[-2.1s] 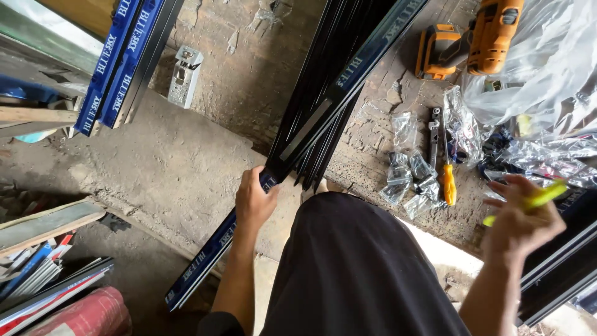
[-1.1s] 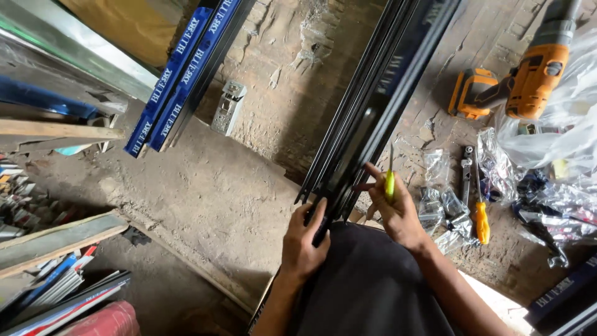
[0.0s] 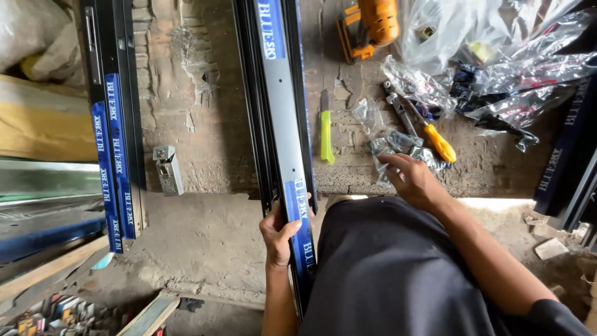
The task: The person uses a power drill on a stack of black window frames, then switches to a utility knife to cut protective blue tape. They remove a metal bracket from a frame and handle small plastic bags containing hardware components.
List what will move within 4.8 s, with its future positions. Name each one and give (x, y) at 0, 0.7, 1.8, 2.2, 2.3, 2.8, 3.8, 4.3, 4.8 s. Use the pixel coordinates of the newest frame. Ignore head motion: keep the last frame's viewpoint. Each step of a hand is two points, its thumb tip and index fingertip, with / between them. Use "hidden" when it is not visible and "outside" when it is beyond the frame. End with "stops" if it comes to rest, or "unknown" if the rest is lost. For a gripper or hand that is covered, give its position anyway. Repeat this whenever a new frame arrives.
black slotted frame bar with blue tape: (287, 129) (270, 134) (267, 136) (255, 135) (255, 135) (264, 135) (295, 162) (309, 157) (311, 154)
long black window latch: (401, 112) (401, 112) (380, 116) (350, 146) (352, 126) (348, 145) (302, 152) (317, 152) (312, 157)
left hand: (303, 218)/(298, 192) (305, 201)/(297, 188) (297, 174)/(265, 165) (350, 160)/(338, 140) (348, 167)/(352, 160) (300, 178)/(266, 173) (325, 233)/(289, 216) (333, 230)/(301, 216) (332, 225)/(306, 228)
right hand: (390, 171)/(377, 157) (482, 182)/(473, 169) (391, 131)/(394, 123) (368, 128)/(355, 133) (358, 130)/(344, 134) (341, 148)/(358, 95) (301, 153)/(294, 90) (315, 150)/(322, 89) (306, 170)/(309, 90)

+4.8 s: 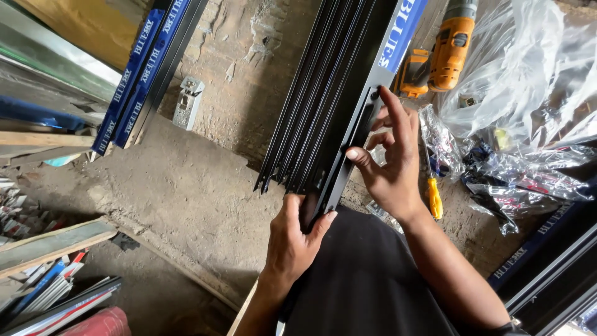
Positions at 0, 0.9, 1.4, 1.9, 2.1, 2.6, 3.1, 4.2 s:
black slotted frame bar with blue tape: (351, 145) (377, 153) (351, 155) (388, 142) (469, 170) (588, 302) outside outside
long black window latch: (357, 145) (384, 158) (360, 155) (413, 142) hidden hidden hidden hidden
left hand: (333, 214)/(308, 207) (341, 227)/(315, 215) (331, 219)/(313, 218) (340, 220)/(326, 208) (359, 228)/(361, 213) (384, 156)/(377, 163) (382, 188)/(394, 176) (385, 163)/(389, 164)
right hand: (349, 152)/(385, 90) (375, 157)/(421, 116) (354, 147)/(384, 105) (339, 191)/(414, 133) (403, 222)/(428, 168) (501, 317)/outside outside (504, 333)/outside

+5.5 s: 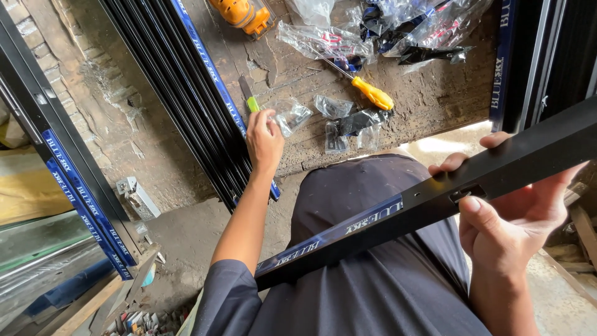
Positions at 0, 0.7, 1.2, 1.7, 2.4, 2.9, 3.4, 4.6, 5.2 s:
black slotted frame bar with blue tape: (508, 166) (492, 158) (427, 91) (346, 63) (336, 57) stops
long black window latch: hidden hidden hidden (348, 63) (336, 57) stops
small clear zip bag of hardware: (332, 106) (332, 106) (290, 94) (238, 161) (276, 165) (295, 155) (327, 166) (404, 157) (429, 151)
small clear bag of screws: (292, 117) (280, 116) stops
left hand: (273, 122)/(276, 116) (321, 116)/(330, 99) (282, 105)/(296, 96) (251, 164)/(253, 150) (263, 161)/(263, 154) (278, 181)/(270, 138) (306, 189)/(308, 185) (405, 177)/(409, 181) (432, 168)/(432, 177)
right hand: (467, 195)/(574, 137) (452, 196)/(552, 132) (386, 129)/(469, 54) (318, 81)/(362, 30) (279, 171)/(271, 128) (296, 182)/(295, 121) (327, 183)/(342, 139) (403, 179)/(401, 177) (438, 167)/(438, 175)

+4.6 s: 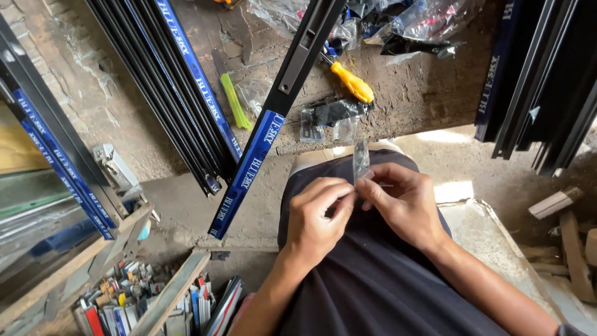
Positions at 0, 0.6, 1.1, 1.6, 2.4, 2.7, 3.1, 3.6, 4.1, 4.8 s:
small clear zip bag of hardware: (361, 162) (387, 160) (394, 159) (389, 158) (399, 148) (400, 181) (403, 178) (383, 156) (369, 163) (383, 151)
left hand: (352, 186)/(356, 191) (385, 179)/(385, 188) (397, 166)/(394, 186) (391, 175)/(389, 189) (394, 176)/(395, 168) (399, 180)/(400, 174) (405, 182)/(399, 179) (396, 168)/(394, 178) (392, 175)/(385, 183) (386, 175)/(380, 172)
right hand: (357, 185)/(358, 181) (388, 180)/(388, 188) (393, 180)/(391, 178) (393, 181)/(390, 188) (404, 171)/(396, 166) (409, 169)/(392, 156) (412, 170)/(412, 169) (402, 176)/(395, 181) (393, 187)/(383, 176) (393, 175)/(387, 169)

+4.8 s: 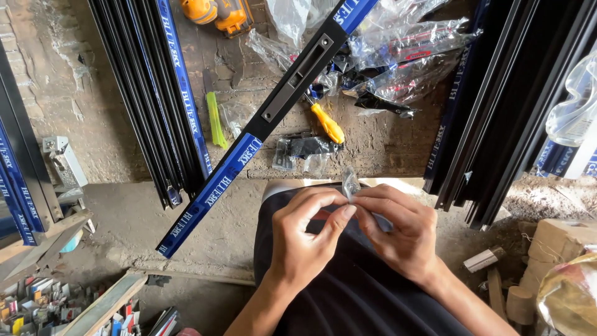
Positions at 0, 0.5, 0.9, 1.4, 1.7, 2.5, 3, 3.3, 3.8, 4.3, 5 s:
small clear zip bag of hardware: (350, 185) (349, 178) (342, 190) (339, 193) (338, 180) (313, 197) (250, 211) (216, 200) (212, 175) (202, 180) (211, 187)
left hand: (350, 206)/(345, 203) (341, 199)/(343, 193) (335, 196)/(335, 198) (338, 203)/(342, 202) (332, 196)/(330, 195) (309, 209)/(306, 191) (229, 207)/(239, 200) (205, 209)/(214, 191) (176, 162)/(175, 170) (169, 181)/(173, 177) (211, 182)/(214, 173)
right hand: (356, 207)/(351, 201) (348, 203)/(347, 202) (359, 196)/(358, 198) (346, 200)/(345, 202) (344, 193)/(347, 197) (326, 196)/(330, 180) (272, 209)/(276, 195) (229, 195)/(236, 179) (238, 179)/(244, 172) (233, 177)/(241, 169) (224, 184)/(227, 172)

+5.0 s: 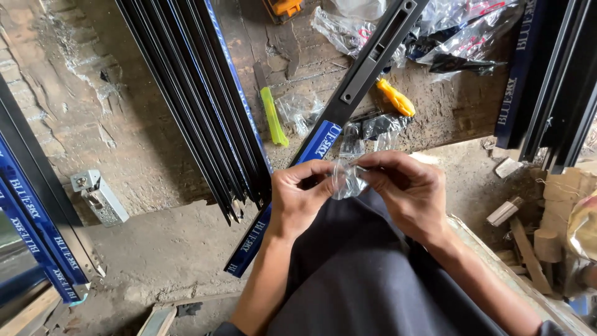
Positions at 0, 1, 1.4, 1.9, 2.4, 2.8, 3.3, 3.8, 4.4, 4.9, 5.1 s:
small clear zip bag of hardware: (347, 179) (300, 82) (292, 78) (300, 75) (291, 82) (295, 90) (309, 88) (316, 94) (318, 100) (331, 100) (344, 106)
small metal bracket: hidden (281, 106) hidden hidden hidden hidden (287, 125) (290, 124) (297, 133) (288, 118) (279, 115)
left hand: (348, 173)/(346, 163) (290, 98)/(290, 88) (283, 110)/(277, 96) (291, 118)/(288, 117) (290, 133)/(288, 133) (276, 105)/(281, 99) (298, 104)/(302, 108) (305, 102)/(305, 100) (302, 103)/(300, 94) (297, 114)/(281, 96) (283, 116)/(272, 99)
right hand: (361, 173)/(362, 159) (313, 67)/(299, 63) (306, 71)/(293, 62) (310, 69)/(298, 54) (315, 73)/(312, 52) (320, 83)/(318, 61) (328, 81)/(325, 31) (333, 90)/(338, 34) (347, 96)/(341, 42) (360, 101)/(369, 51) (367, 107)/(379, 65)

